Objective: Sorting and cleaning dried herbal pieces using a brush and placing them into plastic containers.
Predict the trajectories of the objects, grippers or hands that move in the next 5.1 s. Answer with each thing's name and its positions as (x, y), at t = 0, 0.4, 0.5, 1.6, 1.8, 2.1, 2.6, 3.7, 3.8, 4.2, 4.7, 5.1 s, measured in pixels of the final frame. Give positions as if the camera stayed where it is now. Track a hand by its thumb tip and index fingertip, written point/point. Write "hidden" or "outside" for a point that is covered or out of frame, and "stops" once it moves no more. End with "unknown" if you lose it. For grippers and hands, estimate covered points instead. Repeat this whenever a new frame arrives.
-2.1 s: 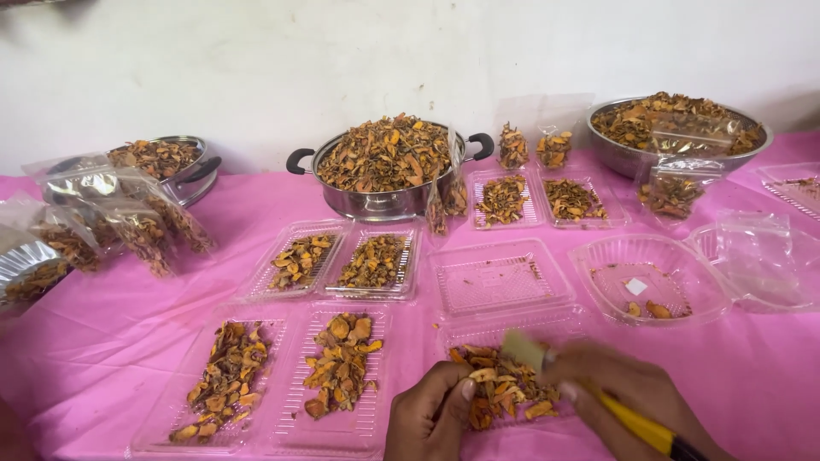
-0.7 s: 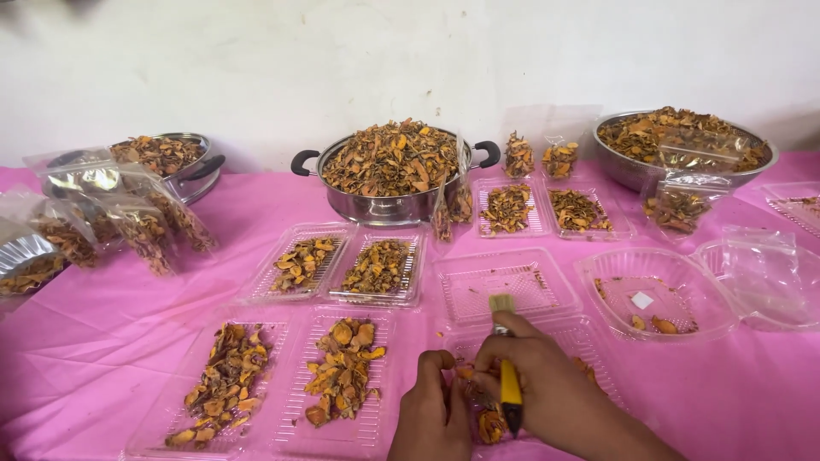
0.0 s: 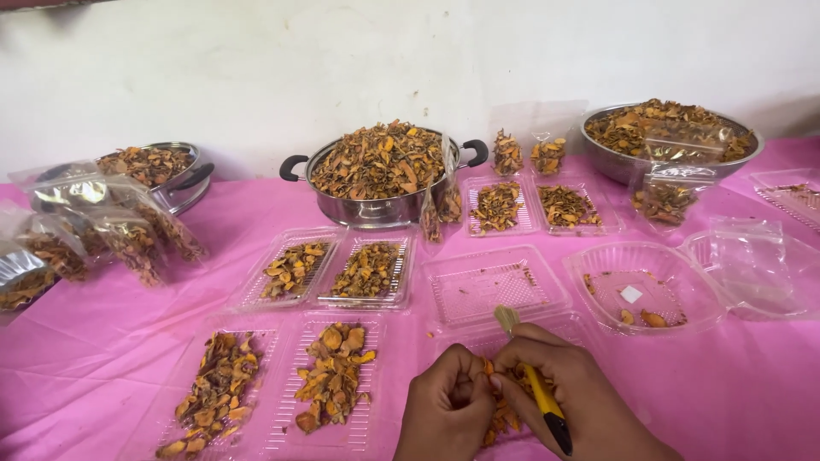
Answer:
yellow-handled brush: (537, 383) (557, 416) (546, 421) (541, 393) (563, 380) (564, 379) (574, 441) (651, 328) (685, 276) (607, 384) (594, 403) (594, 385)
left hand: (493, 378)/(481, 395) (483, 381)/(475, 387) (483, 375)/(470, 386) (476, 369)/(473, 390) (473, 371)/(474, 384) (492, 387)/(489, 398) (478, 381)/(476, 390) (470, 378)/(471, 365) (464, 383)/(468, 371) (463, 384)/(469, 377) (466, 387)/(471, 375) (463, 388)/(463, 379)
right hand: (495, 378)/(500, 390) (550, 404)/(529, 388) (548, 412)/(529, 407) (503, 394)/(490, 375) (521, 373)/(510, 377) (515, 375)/(504, 376) (556, 428)/(540, 407) (599, 313)/(587, 306) (638, 275)/(634, 275) (577, 402)/(540, 389) (564, 424)/(543, 437) (559, 404)/(563, 408)

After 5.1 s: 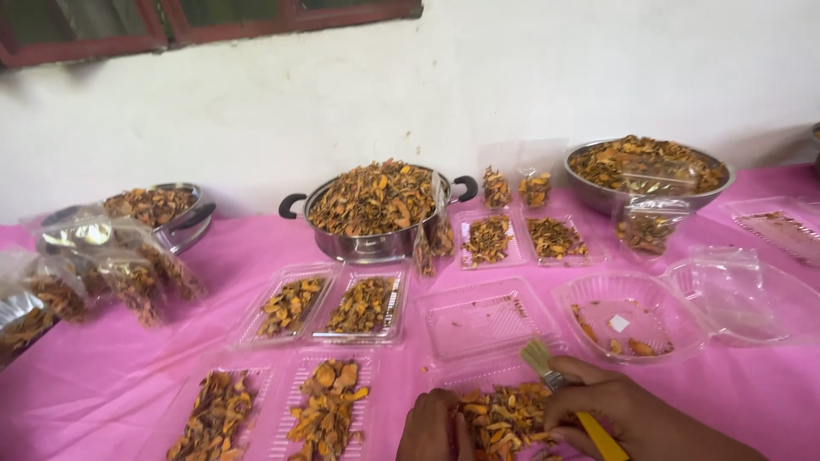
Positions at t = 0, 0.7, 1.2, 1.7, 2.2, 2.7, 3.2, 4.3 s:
yellow-handled brush: (580, 411) (555, 402) (596, 422) (547, 455) (568, 416) (583, 421) (574, 432) (663, 308)
oblong dried orange herb piece: hidden (498, 399) (488, 394) (475, 380) (501, 394) (509, 405) (485, 398) (610, 297)
left hand: (457, 419)/(457, 410) (483, 410)/(484, 416) (474, 392)/(472, 413) (472, 391)/(471, 406) (499, 413)/(505, 393) (487, 405)/(494, 413) (478, 411)/(467, 426) (452, 410)/(456, 405)
right hand: (548, 431)/(553, 435) (515, 395)/(508, 407) (580, 423)/(558, 414) outside (511, 413)/(501, 409) (529, 416)/(512, 413) (552, 438)/(547, 402) (626, 302)/(623, 303)

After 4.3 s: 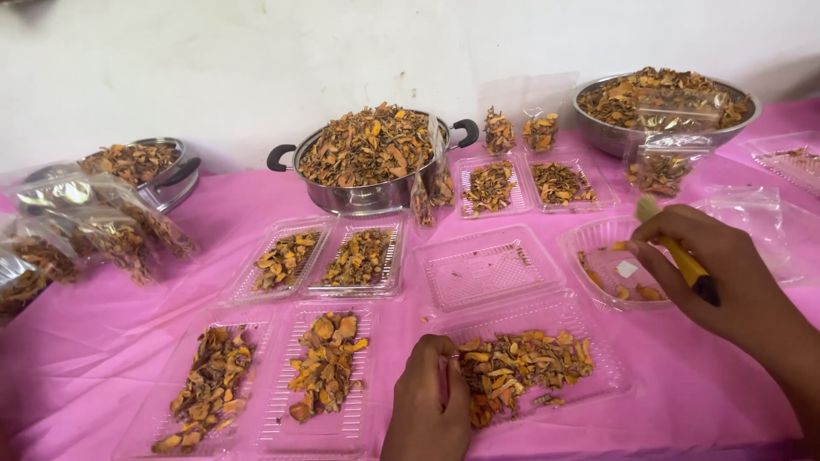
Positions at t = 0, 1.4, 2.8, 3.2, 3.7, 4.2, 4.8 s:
yellow-handled brush: (680, 255) (517, 360) (534, 387) (527, 380) (517, 391) (578, 404) (540, 373)
thin dried herb strip: hidden (469, 362) (473, 380) (481, 380) (486, 408) (485, 365) (493, 363)
left hand: (452, 364)/(456, 358) (467, 362)/(467, 378) (469, 386)/(467, 393) (471, 382)/(483, 390) (488, 395)/(477, 408) (484, 378)/(476, 394) (487, 376)/(489, 386)
right hand: (640, 249)/(636, 250) (475, 365)/(480, 370) (495, 394)/(480, 368) (520, 413)/(489, 378) (510, 420)/(484, 394) (575, 394)/(569, 385) (510, 368)/(495, 354)

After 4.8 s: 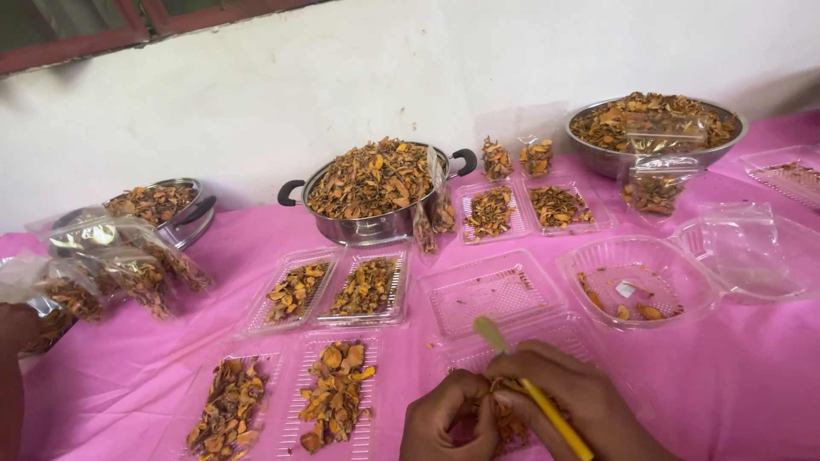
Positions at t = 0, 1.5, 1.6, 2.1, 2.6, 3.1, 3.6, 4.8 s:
yellow-handled brush: (537, 394) (535, 374) (532, 378) (576, 401) (554, 411) (575, 403) (546, 420) (653, 322)
left hand: (490, 400)/(492, 410) (491, 383)/(487, 401) (493, 381)/(487, 404) (479, 387)/(474, 412) (482, 383)/(479, 409) (472, 387)/(467, 410) (475, 393)/(454, 420) (475, 391)/(475, 388)
right hand: (507, 391)/(493, 377) (508, 415)/(500, 381) (505, 413)/(501, 381) (557, 394)/(537, 385) (553, 395)/(539, 406) (574, 404)/(551, 386) (556, 414)/(536, 399) (608, 304)/(591, 297)

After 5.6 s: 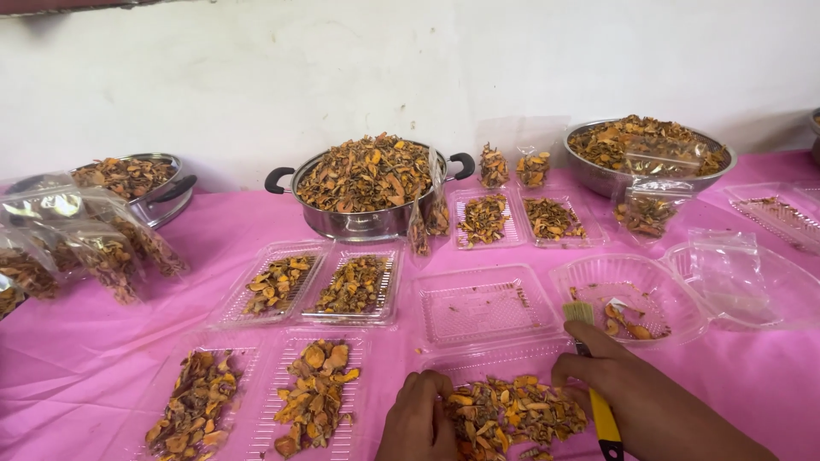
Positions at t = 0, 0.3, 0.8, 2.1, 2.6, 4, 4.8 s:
yellow-handled brush: (597, 391) (567, 387) (541, 396) (587, 396) (534, 426) (557, 407) (617, 407)
left hand: (431, 414)/(449, 396) (485, 402)/(483, 409) (481, 401)/(479, 416) (482, 398)/(483, 402) (444, 401)/(451, 398) (461, 410)/(463, 407) (473, 416)/(465, 424)
right hand: (574, 401)/(564, 409) (531, 388)/(516, 379) (511, 394)/(501, 371) (556, 409)/(545, 394) (501, 444)/(492, 436) (513, 417)/(525, 419) (549, 374)/(529, 375)

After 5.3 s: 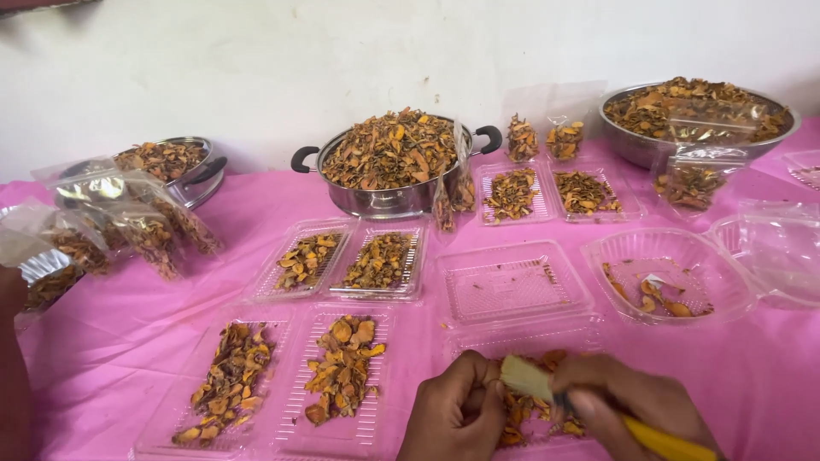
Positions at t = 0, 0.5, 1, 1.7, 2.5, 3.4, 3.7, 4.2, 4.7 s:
yellow-handled brush: (618, 421) (639, 416) (639, 414) (702, 299) (571, 394) (638, 405) (603, 406) (603, 404) (584, 389)
slender dried orange herb sliver: (502, 380) (521, 383) (514, 367) hidden hidden hidden hidden hidden hidden
small dried herb chip: hidden hidden hidden hidden hidden (494, 367) (490, 368) (502, 366) (520, 386)
left hand: (496, 388)/(487, 406) (505, 376)/(497, 401) (494, 371)/(495, 397) (471, 377)/(482, 371) (480, 383)/(485, 378) (487, 375)/(483, 393) (483, 375)/(473, 390) (489, 379)/(479, 393) (503, 393)/(496, 404)
right hand: (588, 380)/(562, 379) (611, 386)/(586, 378) (589, 383)/(569, 387) (664, 282)/(638, 273) (524, 399)/(520, 397) (600, 368)/(569, 370) (587, 385)/(563, 384) (586, 400)/(566, 382) (535, 386)/(520, 381)

